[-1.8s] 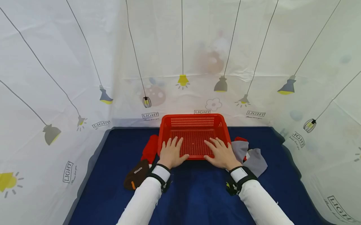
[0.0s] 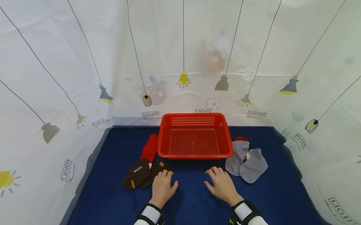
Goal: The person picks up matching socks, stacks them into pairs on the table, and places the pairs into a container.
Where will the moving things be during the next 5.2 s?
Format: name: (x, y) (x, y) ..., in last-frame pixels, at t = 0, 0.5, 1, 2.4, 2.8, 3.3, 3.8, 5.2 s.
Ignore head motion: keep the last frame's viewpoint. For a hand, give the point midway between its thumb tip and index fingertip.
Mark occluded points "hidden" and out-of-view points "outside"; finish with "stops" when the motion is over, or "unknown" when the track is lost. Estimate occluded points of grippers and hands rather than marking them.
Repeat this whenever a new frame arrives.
brown sock with orange patch: (155, 172) (155, 172) (155, 172) (164, 168) (166, 168) (166, 168) (167, 169) (193, 175)
brown sock with white lettering: (136, 174) (136, 174) (136, 174) (136, 174) (136, 174) (136, 174) (136, 174) (161, 179)
left hand: (176, 175) (170, 177) (166, 172) (163, 166) (162, 165) (163, 165) (164, 167) (188, 168)

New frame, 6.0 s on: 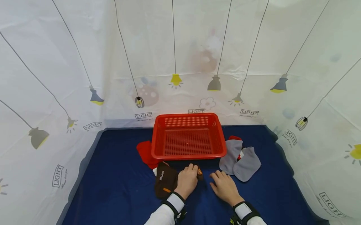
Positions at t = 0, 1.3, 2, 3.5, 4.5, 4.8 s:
brown sock with orange patch: (195, 178) (199, 184) (203, 182) (192, 186) (189, 186) (189, 186)
brown sock with white lettering: (165, 180) (173, 182) (171, 181) (172, 176) (163, 176) (156, 178)
left hand: (195, 168) (207, 176) (200, 176) (178, 177) (165, 172) (157, 174)
right hand: (210, 177) (215, 179) (210, 176) (202, 181) stops

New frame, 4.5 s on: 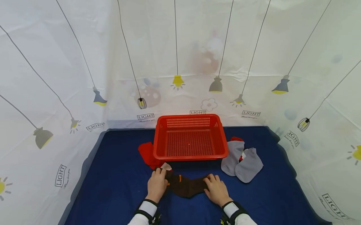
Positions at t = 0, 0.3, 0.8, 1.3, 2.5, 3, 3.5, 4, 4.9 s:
brown sock with white lettering: (165, 177) (158, 178) (157, 177) (154, 175) (152, 185) stops
left hand: (167, 173) (159, 175) (158, 178) (162, 177) (177, 182) (177, 182) (175, 178) (174, 179) (174, 183)
right hand: (203, 183) (203, 182) (203, 183) (204, 182) (204, 179) (204, 180) (205, 173) (206, 175) (216, 190)

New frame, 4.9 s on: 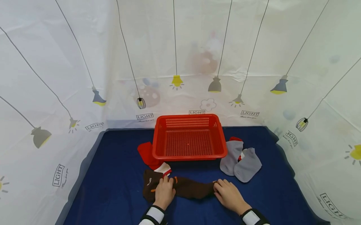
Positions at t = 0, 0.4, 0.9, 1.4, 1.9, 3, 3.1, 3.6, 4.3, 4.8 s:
right hand: (215, 189) (215, 187) (212, 188) (211, 188) (211, 187) (210, 174) (210, 174) (200, 182) (199, 189) (198, 185)

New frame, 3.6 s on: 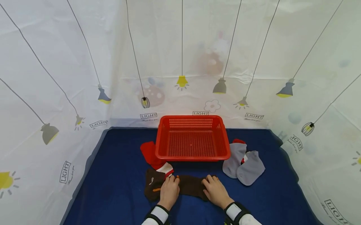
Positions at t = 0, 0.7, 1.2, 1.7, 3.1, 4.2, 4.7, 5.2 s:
brown sock with orange patch: (193, 186) (192, 184) (191, 184) (191, 185) (191, 185) (202, 192) (205, 193) (206, 192)
brown sock with white lettering: (153, 184) (153, 184) (153, 184) (153, 177) (156, 176) (187, 181) (196, 182) (195, 180)
left hand: (178, 181) (178, 182) (178, 181) (167, 180) (157, 175) (184, 176) (193, 179) (195, 184)

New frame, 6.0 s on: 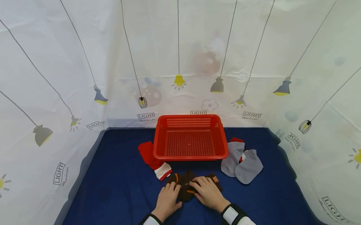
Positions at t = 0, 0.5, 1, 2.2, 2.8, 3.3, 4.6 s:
brown sock with white lettering: (187, 186) (186, 185) (186, 182) (188, 182) (197, 181) (197, 180) (201, 181)
left hand: (182, 191) (182, 194) (182, 190) (183, 187) (182, 184) (178, 181) (183, 187)
right hand: (192, 185) (187, 190) (187, 190) (193, 181) (210, 174) (216, 174) (222, 172)

